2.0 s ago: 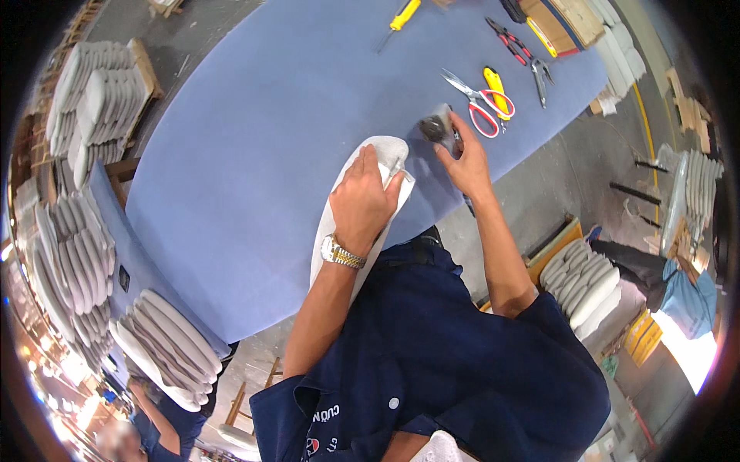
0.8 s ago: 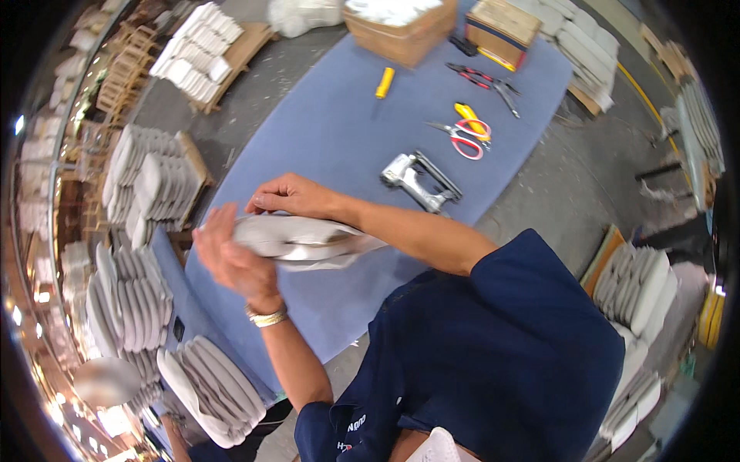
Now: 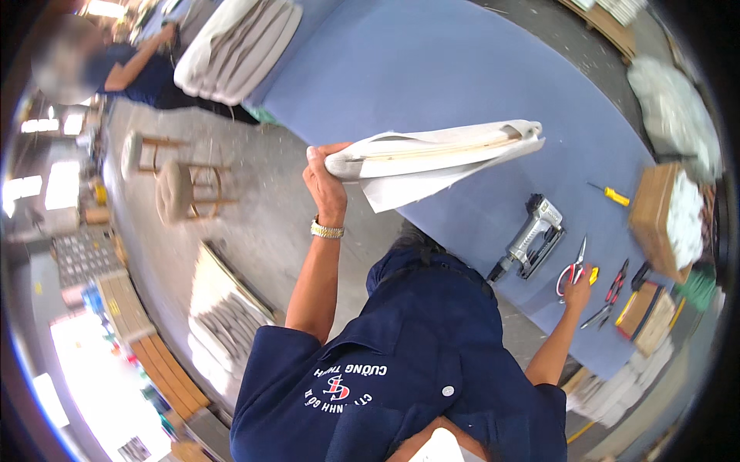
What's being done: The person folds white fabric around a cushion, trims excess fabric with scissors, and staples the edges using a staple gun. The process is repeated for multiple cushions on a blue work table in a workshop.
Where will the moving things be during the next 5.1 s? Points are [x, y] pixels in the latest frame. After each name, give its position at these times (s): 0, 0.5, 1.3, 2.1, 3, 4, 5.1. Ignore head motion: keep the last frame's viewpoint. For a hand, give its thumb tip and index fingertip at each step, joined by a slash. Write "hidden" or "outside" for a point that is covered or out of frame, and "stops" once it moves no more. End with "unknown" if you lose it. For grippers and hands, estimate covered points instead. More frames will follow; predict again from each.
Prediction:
fabric-covered cushion panel: [434, 156] [443, 161] [468, 141] [481, 144] [483, 144] [564, 98] [476, 133]
red-and-white handled scissors: [575, 269] [539, 219] [498, 160] [510, 164] [537, 186] [577, 259] [577, 259]
left hand: [307, 150]/[347, 147] [321, 140]/[364, 139] [359, 70]/[395, 90] [388, 66]/[415, 88] [388, 58]/[416, 81] [611, 49]/[606, 5] [445, 206]/[420, 180]
right hand: [570, 282]/[587, 268] [526, 241]/[535, 202] [487, 194]/[485, 154] [490, 193]/[491, 159] [510, 216]/[516, 172] [540, 131]/[562, 116] [462, 155]/[472, 129]

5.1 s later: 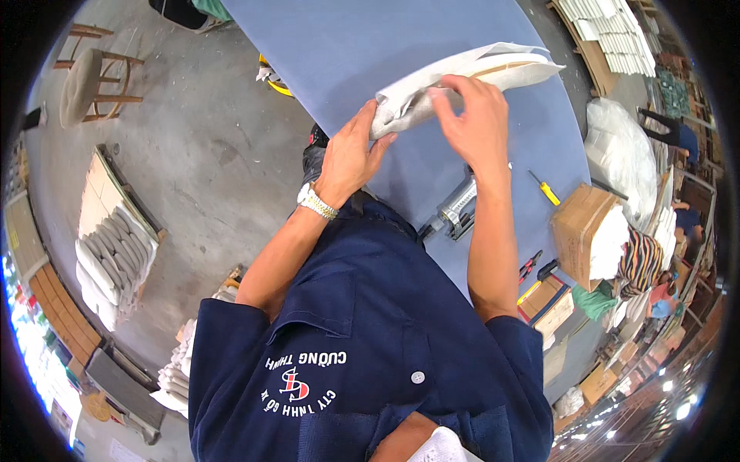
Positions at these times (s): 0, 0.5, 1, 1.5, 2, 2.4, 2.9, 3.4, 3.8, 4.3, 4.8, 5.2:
fabric-covered cushion panel: [462, 79] [468, 77] [504, 66] [475, 90] [424, 69] [406, 64] [403, 64] [410, 68] [408, 65] [423, 77] [424, 88] [463, 88]
red-and-white handled scissors: [499, 234] [499, 234] [499, 234] [499, 234] [483, 232] [494, 228] [451, 143] [476, 132] [469, 134] [467, 157] [454, 154] [467, 135]
left hand: [392, 140]/[372, 102] [385, 124]/[374, 88] [439, 8]/outside outside outside [340, 19]/[347, 11] [337, 42]/[343, 34] [333, 41]/[353, 35] [345, 53]/[366, 35] [353, 48]/[401, 30] outside [432, 5]/outside
right hand: [438, 93]/[459, 73] [405, 108]/[412, 102] [448, 71]/[460, 69] [467, 132]/[488, 113] [473, 248]/[492, 234] [465, 258]/[466, 195] [418, 189]/[394, 139] [440, 174]/[409, 126] [416, 172]/[412, 130] [429, 206]/[420, 147] [394, 187]/[426, 133] [400, 165]/[436, 115]

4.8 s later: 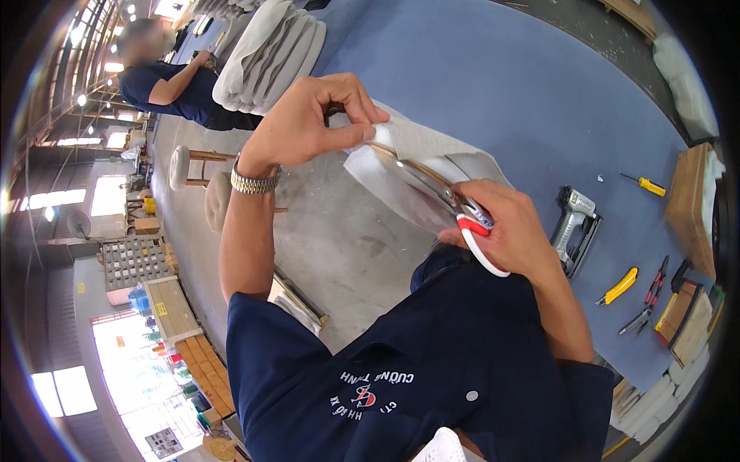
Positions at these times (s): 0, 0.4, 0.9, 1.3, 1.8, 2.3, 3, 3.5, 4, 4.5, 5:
fabric-covered cushion panel: [422, 171] [443, 157] [436, 151] [435, 154] [431, 159] [436, 159] [457, 140] [459, 141] [456, 145] [437, 149] [434, 150]
red-and-white handled scissors: [457, 206] [456, 189] [460, 175] [461, 178] [460, 179] [463, 178] [503, 162] [489, 179] [492, 165] [485, 162] [480, 170]
left hand: [369, 130]/[357, 131] [387, 121]/[373, 124] [393, 122]/[378, 123] [394, 125]/[384, 128] [391, 116]/[381, 121] [398, 119]/[392, 121] [415, 94]/[401, 69] [416, 123]/[393, 77] [417, 127]/[397, 123] [401, 153]/[385, 154] [398, 164]/[381, 168]
right hand: [442, 244]/[457, 195] [439, 227]/[457, 179] [442, 216]/[456, 173] [444, 215]/[461, 181] [447, 223]/[462, 180] [444, 215]/[462, 180] [479, 190]/[484, 170] [464, 207]/[471, 181] [468, 194]/[479, 178] [474, 188]/[474, 184] [465, 208]/[469, 188]

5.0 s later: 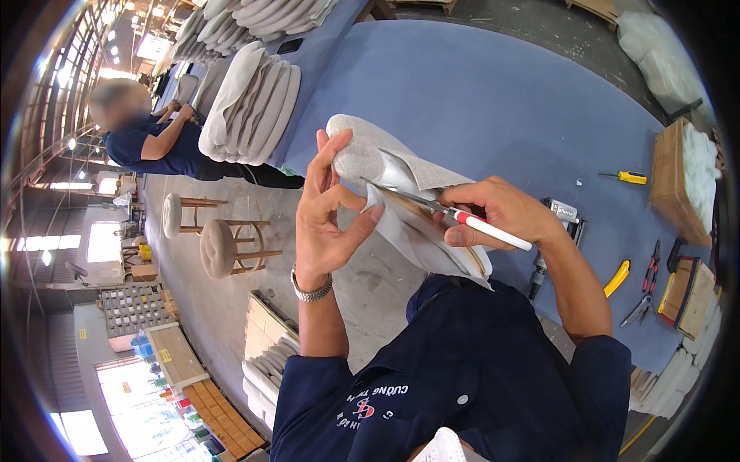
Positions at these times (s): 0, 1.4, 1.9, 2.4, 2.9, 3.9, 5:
fabric-covered cushion panel: [407, 194] [409, 198] [403, 197] [402, 200] [404, 199] [408, 200] [425, 176]
red-and-white handled scissors: [449, 210] [447, 220] [443, 228] [445, 232] [441, 228] [450, 233] [589, 235]
left hand: [376, 211]/[360, 217] [374, 224]/[354, 229] [383, 229]/[363, 232] [369, 242]/[347, 242] [381, 240]/[357, 241] [373, 245]/[358, 247] [370, 81]/[368, 119]
right hand: [440, 245]/[445, 223] [443, 260]/[443, 230] [429, 262]/[448, 240] [442, 266]/[440, 239] [430, 264]/[442, 237] [439, 275]/[448, 240] [580, 241]/[593, 226]

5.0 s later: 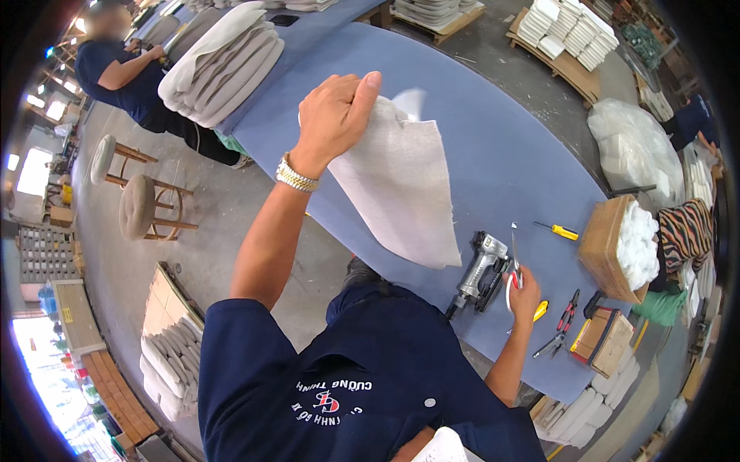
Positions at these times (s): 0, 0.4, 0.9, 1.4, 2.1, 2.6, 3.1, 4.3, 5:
fabric-covered cushion panel: [393, 179] [406, 181] [382, 184] [387, 183] [388, 203] [383, 199] [449, 175] [448, 167] [459, 173]
red-and-white handled scissors: [515, 271] [516, 281] [518, 292] stops
left hand: [380, 76]/[355, 110] [375, 91]/[364, 119] [331, 116]/[346, 143] [331, 117]/[346, 143] [332, 135]/[352, 150] [373, 187]/[354, 149] [390, 240]/[375, 222] [382, 222]/[387, 203] [382, 216]/[390, 211]
right hand: [504, 276]/[519, 265] [495, 226]/[504, 210] [383, 170]/[396, 171] [377, 175]/[392, 179] [401, 258]/[415, 219] [403, 242]/[420, 201] [462, 187]/[444, 167] [392, 211]/[399, 209] [392, 218]/[399, 221]

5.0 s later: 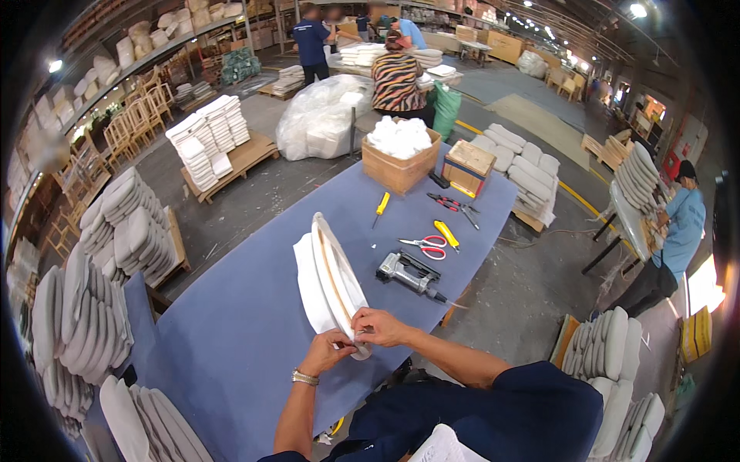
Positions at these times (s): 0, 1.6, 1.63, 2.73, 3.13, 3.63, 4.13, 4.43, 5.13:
fabric-covered cushion panel: [330, 281] [314, 299] [315, 299] [329, 296] [333, 297] [337, 297] [341, 293] stops
silver pneumatic staple gun: [409, 274] [409, 274] [409, 274] [409, 274] [409, 274] [410, 276] [417, 263] [399, 298] [394, 314]
left hand: [355, 351]/[351, 344] [354, 342]/[333, 345] [355, 343]/[334, 346] [374, 348]/[347, 358] [367, 331]/[343, 346] [368, 335]/[348, 355] [373, 326]/[350, 346] [372, 329]/[348, 346] [386, 337]/[348, 345]
right hand: [359, 341]/[362, 336] [339, 330]/[350, 327] [341, 330]/[353, 327] [363, 335]/[372, 334] [372, 331]/[381, 331] [408, 277]/[403, 266] [412, 272]/[406, 258] [410, 311]/[399, 305] [410, 320]/[392, 319]

